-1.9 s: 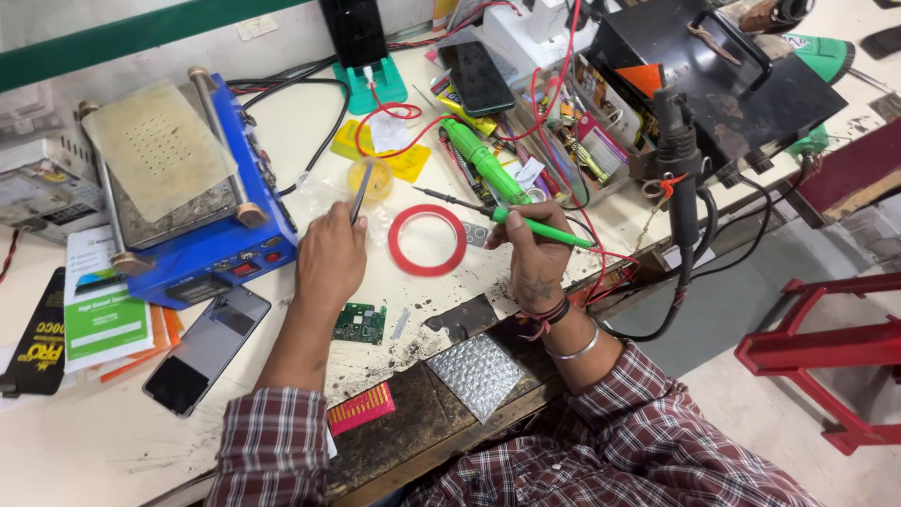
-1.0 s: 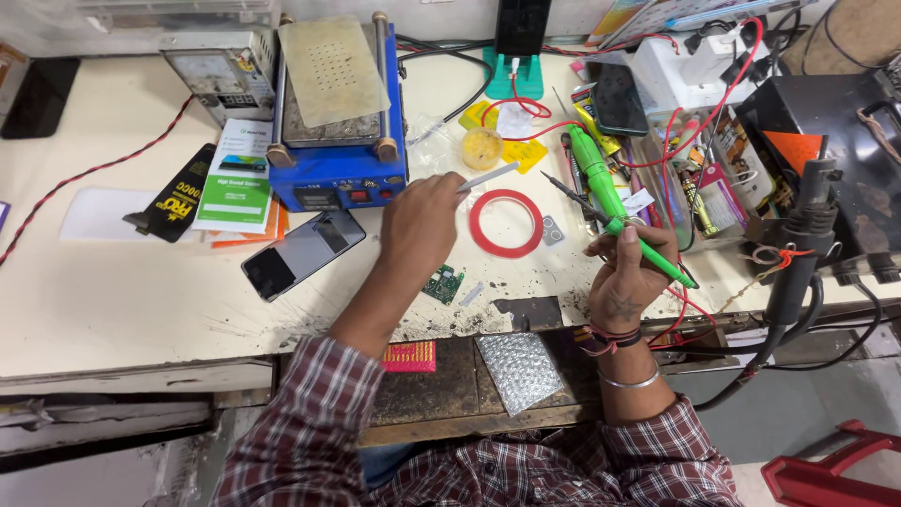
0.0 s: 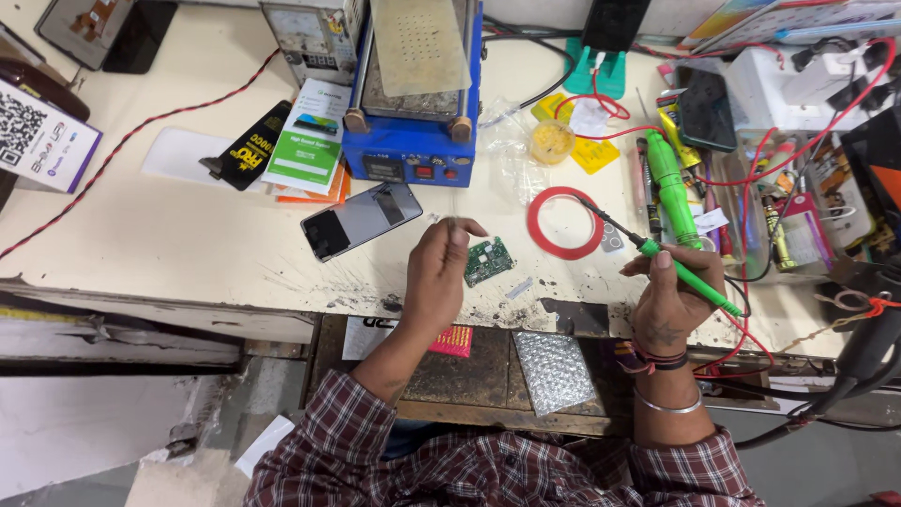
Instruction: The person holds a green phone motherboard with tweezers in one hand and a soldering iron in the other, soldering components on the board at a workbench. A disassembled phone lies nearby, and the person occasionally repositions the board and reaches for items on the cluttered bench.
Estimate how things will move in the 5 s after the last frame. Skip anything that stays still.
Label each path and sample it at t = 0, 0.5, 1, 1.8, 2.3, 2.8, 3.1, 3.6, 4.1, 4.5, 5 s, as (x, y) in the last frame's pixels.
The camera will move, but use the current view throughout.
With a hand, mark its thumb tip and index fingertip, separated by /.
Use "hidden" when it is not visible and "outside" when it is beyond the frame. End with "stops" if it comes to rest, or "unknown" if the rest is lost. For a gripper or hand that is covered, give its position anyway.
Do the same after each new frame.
green-handled soldering iron: (656, 252) (618, 295) (596, 323) (592, 322) (580, 315) (577, 307) (578, 301) (601, 291) (617, 289) stops
metal tweezers: (452, 230) (423, 250) (441, 275) (452, 286) (451, 285) (457, 275) (458, 261) (491, 246) stops
green phone motherboard: (487, 261) (488, 266) (492, 269) (495, 269) (494, 265) (495, 262) (495, 261) (503, 261) stops
left hand: (471, 233)/(486, 233) (471, 264)/(468, 252) (482, 287)/(469, 277) (488, 295)/(473, 285) (481, 289)/(471, 282) (487, 286)/(473, 273) (489, 277)/(475, 264) (507, 263)/(494, 256) (521, 264)/(506, 256) stops
right hand: (667, 254)/(675, 250) (627, 294)/(639, 294) (594, 318)/(609, 319) (589, 315)/(606, 321) (577, 307)/(595, 318) (573, 299)/(586, 308) (575, 293)/(588, 303) (601, 285)/(612, 294) (618, 281)/(632, 297) stops

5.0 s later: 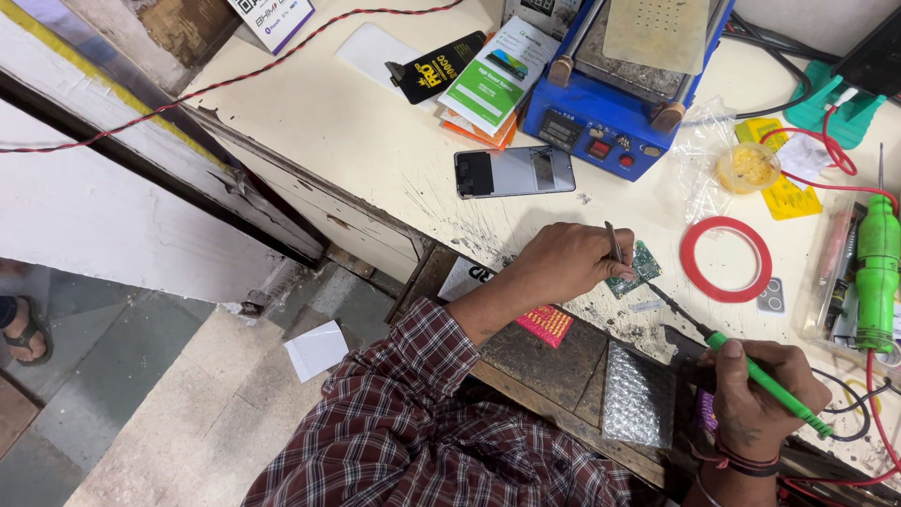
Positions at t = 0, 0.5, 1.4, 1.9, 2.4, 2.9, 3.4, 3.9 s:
green-handled soldering iron: (726, 348) (744, 355) outside (850, 447) (784, 407) (724, 370) (717, 374) (709, 371)
metal tweezers: (614, 242) (611, 243) (610, 246) (605, 248) (602, 249) (579, 259) (576, 265) (568, 262)
green phone motherboard: (635, 268) (634, 267) (633, 270) (631, 271) (629, 272) (621, 279) stops
left hand: (635, 278)/(620, 262) (635, 276)/(619, 260) (633, 280)/(616, 261) (630, 279)/(614, 261) (628, 279)/(611, 263) (613, 292)/(593, 270) (611, 296)/(592, 276) (605, 294)/(587, 276)
right hand: (735, 340)/(741, 362) (764, 356)/(766, 367) outside unknown

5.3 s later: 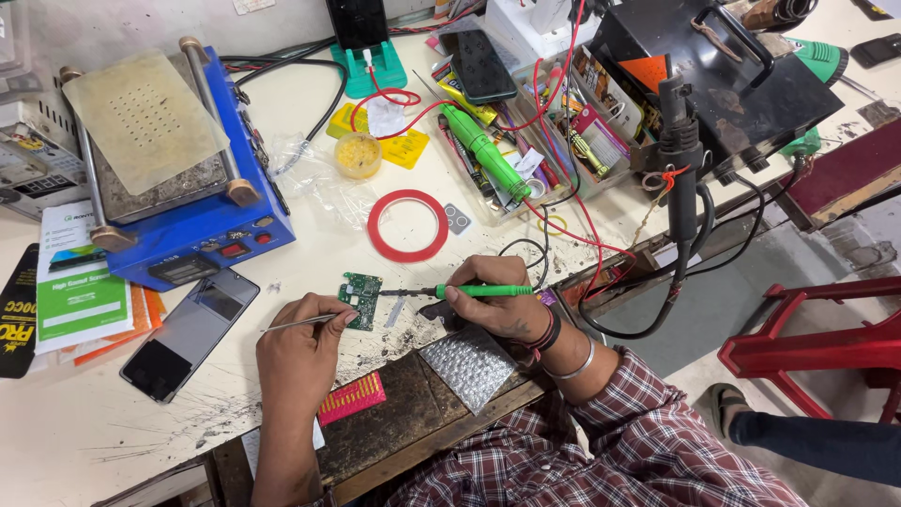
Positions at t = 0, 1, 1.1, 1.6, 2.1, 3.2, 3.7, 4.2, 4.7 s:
green-handled soldering iron: (452, 292) (450, 292) (451, 291) (450, 292) (449, 292) (447, 295) (458, 282) (463, 278) (618, 260)
metal tweezers: (301, 321) (300, 324) (300, 323) (299, 324) (299, 323) (296, 326) (291, 324) (286, 323) (273, 326)
left hand: (353, 312)/(342, 309) (353, 313)/(342, 309) (353, 313)/(342, 308) (354, 312)/(340, 308) (353, 312)/(341, 309) (351, 315)/(337, 311) (348, 313)/(333, 310) (342, 311)/(328, 309) (333, 312)/(320, 311)
right hand: (450, 292)/(458, 291) (450, 292)/(458, 292) (449, 292)/(458, 292) (449, 292)/(457, 292) (448, 293)/(457, 293) (446, 296)/(454, 295) (458, 279)/(467, 283) (469, 275)/(471, 277) (633, 274)/(631, 261)

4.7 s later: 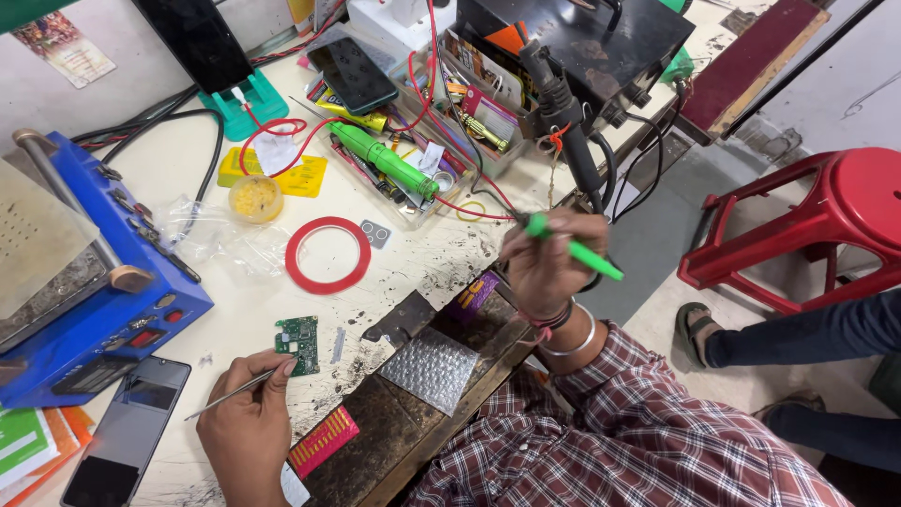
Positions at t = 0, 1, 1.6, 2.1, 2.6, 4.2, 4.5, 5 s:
green-handled soldering iron: (543, 228) (591, 198) hidden hidden hidden hidden hidden hidden
metal tweezers: (231, 394) (278, 387) (257, 392) (242, 395) (223, 393) (246, 387) stops
green phone motherboard: (297, 345) (328, 340) (316, 342) (306, 344) (295, 343) (308, 339) stops
left hand: (291, 359)/(278, 362) (327, 355)/(311, 357) (314, 356)/(298, 358) (301, 359)/(286, 360) (287, 358)/(276, 369) (303, 355)/(289, 358) stops
right hand: (560, 237)/(556, 225) (620, 214)/(617, 186) unknown

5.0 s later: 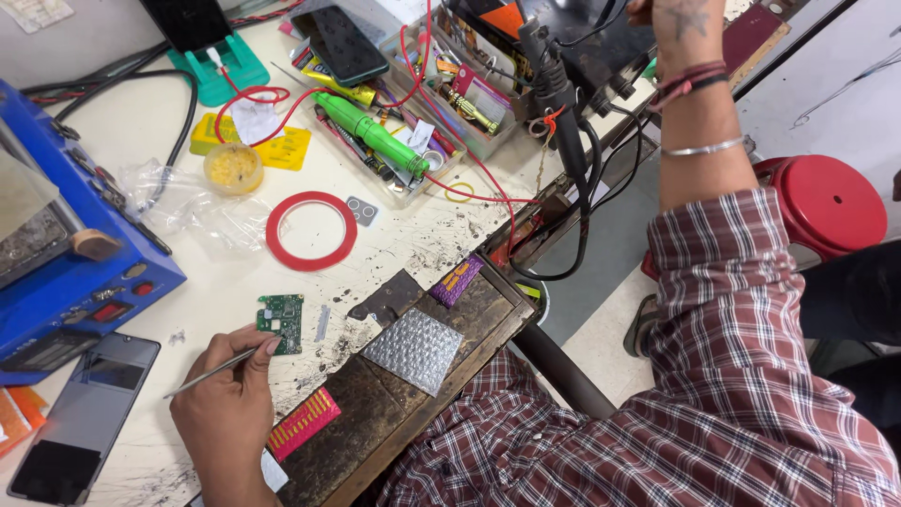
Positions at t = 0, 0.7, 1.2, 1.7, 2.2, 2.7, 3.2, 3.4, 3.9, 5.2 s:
green-handled soldering iron: hidden (625, 103) (391, 269) (431, 265) (432, 284) (431, 286) (424, 287) (419, 288) (415, 292) (412, 290)
metal tweezers: (211, 372) (200, 373) (211, 381) (269, 365) (276, 365) (272, 363) stops
green phone motherboard: (279, 323) (272, 323) (280, 330) (317, 316) (323, 315) (321, 315) stops
left hand: (274, 338)/(258, 342) (264, 339)/(249, 341) (267, 352)/(254, 347) (318, 332)/(297, 339) (324, 335)/(306, 341) (320, 334)/(302, 340) stops

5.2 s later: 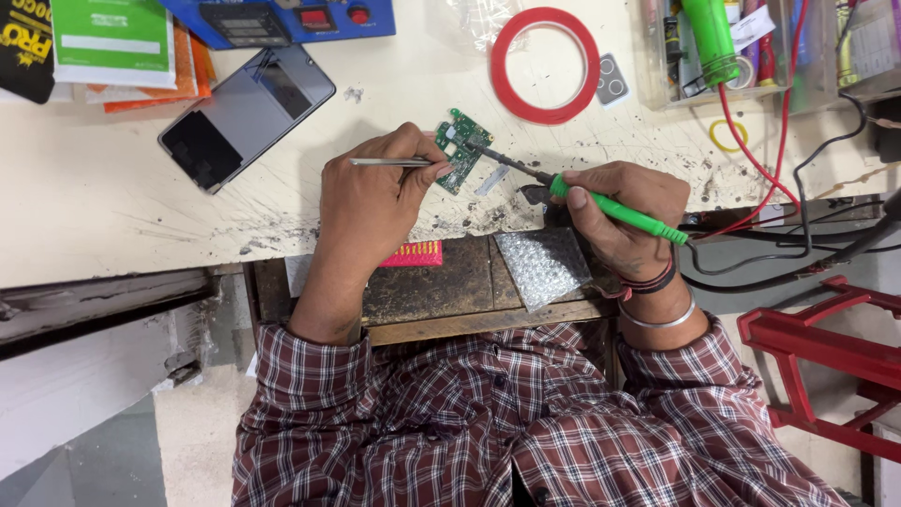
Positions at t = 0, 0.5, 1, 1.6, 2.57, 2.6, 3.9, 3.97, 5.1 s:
metal tweezers: (394, 162) (394, 159) (395, 158) (394, 158) (398, 159) (397, 159) (403, 163) (403, 163) (372, 164)
left hand: (449, 164)/(428, 160) (448, 163)/(428, 159) (449, 163)/(430, 159) (448, 161)/(426, 158) (452, 164)/(432, 159) (452, 163)/(432, 159) (456, 167)/(436, 162) (456, 167)/(436, 163) (430, 167)/(415, 159)

